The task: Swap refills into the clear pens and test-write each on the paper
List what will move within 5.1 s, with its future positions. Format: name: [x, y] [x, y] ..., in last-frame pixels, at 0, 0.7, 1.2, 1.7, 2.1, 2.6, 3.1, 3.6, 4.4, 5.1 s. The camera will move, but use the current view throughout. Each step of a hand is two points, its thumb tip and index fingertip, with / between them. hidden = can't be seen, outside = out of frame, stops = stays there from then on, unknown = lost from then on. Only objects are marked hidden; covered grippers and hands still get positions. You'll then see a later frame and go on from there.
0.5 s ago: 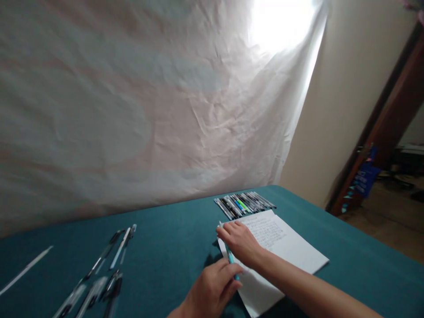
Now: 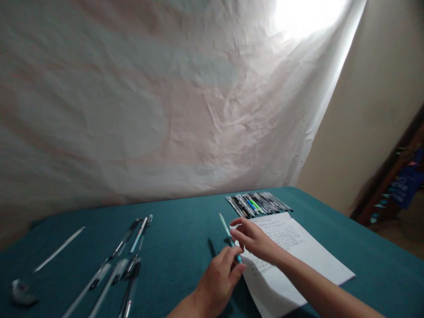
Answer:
teal pen: [231, 238] [226, 206] [227, 209] stops
pale blue-white pen barrel: [138, 235] [138, 235] [138, 235] [138, 235] [133, 248] [168, 245] [211, 266] [213, 267] [203, 244] [211, 238]
left hand: [243, 267]/[246, 254] [238, 265]/[239, 251] [235, 276]/[236, 257] [234, 272]/[231, 258] [213, 274]/[216, 250] [217, 270]/[216, 254] [194, 235]/[193, 231] [211, 251]/[207, 237] [196, 257]/[198, 245] [215, 235]/[214, 232]
right hand: [232, 233]/[229, 229] [232, 210]/[231, 210] [208, 211]/[208, 211] [136, 234]/[131, 235] [131, 240]/[135, 237] [162, 237]/[159, 235] [204, 256]/[196, 253] [216, 238]/[213, 239] [213, 245]/[208, 241] [214, 226]/[213, 230]

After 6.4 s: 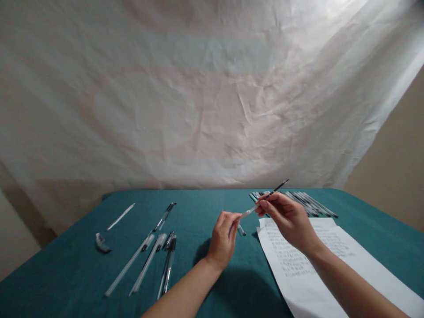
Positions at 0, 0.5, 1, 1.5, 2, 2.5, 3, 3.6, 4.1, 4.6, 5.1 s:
pale blue-white pen barrel: [244, 216] [229, 214] [229, 215] [238, 220] [240, 220] [241, 220] [240, 219] [241, 220] stops
thin ink refill: [271, 193] [232, 203] [234, 204] hidden hidden hidden hidden hidden hidden hidden hidden
left hand: [238, 222]/[244, 217] [231, 217]/[233, 212] [231, 218]/[233, 212] [237, 224]/[242, 218] [238, 224]/[244, 219] [239, 225]/[246, 220] [239, 224]/[244, 218] [239, 225]/[245, 221] [241, 226]/[246, 220] [241, 226]/[246, 220] [242, 228]/[248, 223]
right hand: [263, 204]/[260, 203] [247, 227]/[245, 230] [252, 234]/[248, 236] [260, 204]/[255, 201] [254, 212]/[249, 205] [250, 215]/[251, 214] [251, 215]/[247, 209] [253, 211]/[246, 209] stops

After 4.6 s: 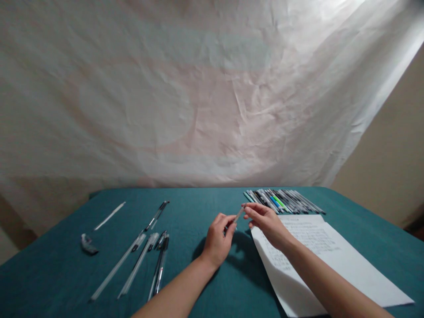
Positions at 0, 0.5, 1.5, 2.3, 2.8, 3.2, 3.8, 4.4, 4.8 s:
pale blue-white pen barrel: [235, 219] [237, 219] [247, 229] [355, 253] [355, 256] [355, 256] [357, 255] [275, 249] [239, 239]
left hand: [235, 225]/[240, 219] [236, 226]/[241, 222] [247, 227]/[252, 223] [274, 275]/[281, 271] [273, 273]/[281, 271] [273, 273]/[281, 271] [273, 273]/[281, 271] [223, 215]/[229, 219] [218, 214]/[220, 214]
right hand: [247, 210]/[242, 208] [247, 209]/[240, 207] [253, 211]/[245, 205] [327, 251]/[328, 256] [329, 256]/[333, 263] [329, 257]/[332, 263] [330, 255]/[335, 261] [259, 234]/[252, 231] [237, 232]/[228, 229]

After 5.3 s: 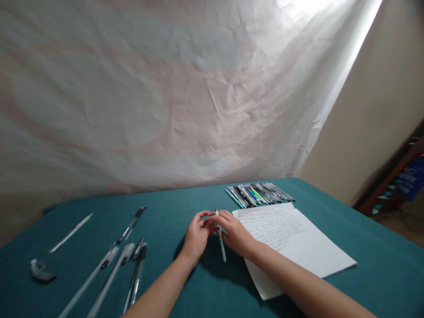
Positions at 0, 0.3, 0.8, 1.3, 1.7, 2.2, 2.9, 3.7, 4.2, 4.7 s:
pale blue-white pen barrel: [221, 237] [235, 239] [230, 237] [227, 241] [214, 228] [220, 197] [226, 202] stops
translucent pen cap: [208, 217] [206, 216] [210, 220] [212, 221] [203, 219] [215, 189] [223, 194] stops
clear pen with black grip: [137, 275] [137, 275] [137, 275] [137, 275] [137, 275] [137, 275] [137, 275] [137, 275] [148, 290] [209, 265]
black ink refill: [129, 291] [129, 291] [129, 291] [129, 291] [129, 291] [129, 291] [129, 291] [129, 291] [143, 301] [206, 269]
left hand: [215, 220]/[210, 213] [203, 215]/[201, 210] [204, 216]/[204, 215] [206, 217]/[205, 216] [196, 215]/[195, 213] [191, 215]/[190, 214] [197, 223]/[196, 218] [231, 252]/[233, 237] [234, 252]/[236, 241] [208, 221]/[208, 215]
right hand: [216, 229]/[205, 219] [218, 231]/[210, 222] [216, 231]/[215, 231] [216, 234]/[210, 233] [217, 218]/[213, 216] [224, 203]/[226, 205] [220, 202]/[223, 201] [123, 278]/[124, 274] [138, 273]/[137, 277] [202, 242]/[200, 244]

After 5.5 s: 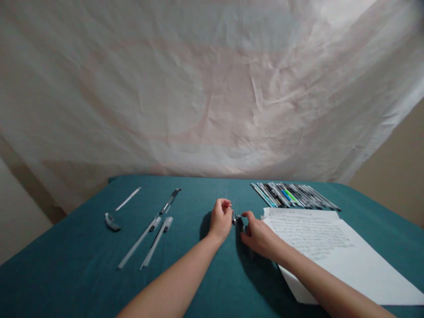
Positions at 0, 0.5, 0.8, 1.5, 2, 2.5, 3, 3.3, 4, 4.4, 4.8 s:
clear pen with black grip: [249, 240] [255, 224] [258, 209] [265, 217] [266, 216] [263, 210] [231, 193] [232, 194] [254, 205] [258, 207] [258, 206]
black ink refill: [245, 236] [252, 225] [261, 208] [292, 178] [294, 179] [272, 187] [229, 174] [231, 174] hidden hidden hidden
small metal pen tip: [234, 221] [234, 221] [234, 221] [234, 221] [234, 221] [234, 221] [234, 221] [239, 219] [269, 186] [275, 184] [269, 191]
left hand: [229, 208]/[229, 203] [235, 206]/[233, 203] [261, 220]/[256, 211] [262, 228]/[266, 220] [261, 229]/[267, 220] [259, 223]/[262, 215] [233, 202]/[231, 195] [234, 203]/[233, 196] [249, 214]/[253, 206] [252, 216]/[258, 208] [252, 216]/[258, 208]
right hand: [245, 234]/[241, 218] [252, 223]/[249, 219] [253, 210]/[257, 213] [292, 180]/[291, 182] [293, 179]/[293, 182] [274, 193]/[271, 196] [245, 225]/[234, 220] [242, 228]/[233, 224] [273, 192]/[271, 188] [282, 189]/[281, 183] [274, 194]/[271, 187]

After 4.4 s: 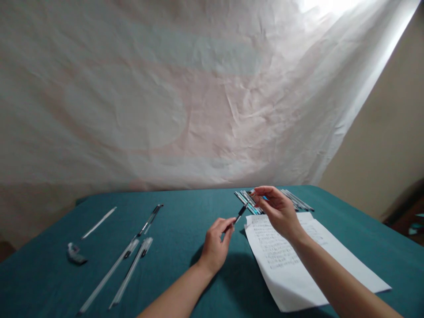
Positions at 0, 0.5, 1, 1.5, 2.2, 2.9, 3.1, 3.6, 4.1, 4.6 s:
clear pen with black grip: [237, 219] [236, 218] [236, 218] [235, 218] [237, 221] [238, 220] [237, 215] [280, 225] [340, 244] [343, 248]
small metal pen tip: [251, 194] [247, 202] [246, 201] [245, 202] [247, 204] [246, 203] [243, 195] [274, 218] [309, 244] [311, 247]
left hand: [233, 228]/[239, 220] [233, 229]/[239, 220] [233, 228]/[238, 218] [233, 228]/[238, 219] [235, 231]/[240, 221] [236, 232]/[240, 224] [236, 231]/[237, 221] [269, 271]/[275, 254] [273, 285]/[283, 278] [274, 284]/[283, 277]
right hand: [257, 198]/[256, 193] [250, 205]/[248, 197] [248, 206]/[242, 196] [247, 208]/[240, 198] [248, 205]/[245, 206] [248, 204]/[241, 204] [251, 203]/[248, 199] [280, 218]/[273, 210] [315, 246]/[313, 244] [317, 246]/[320, 251]

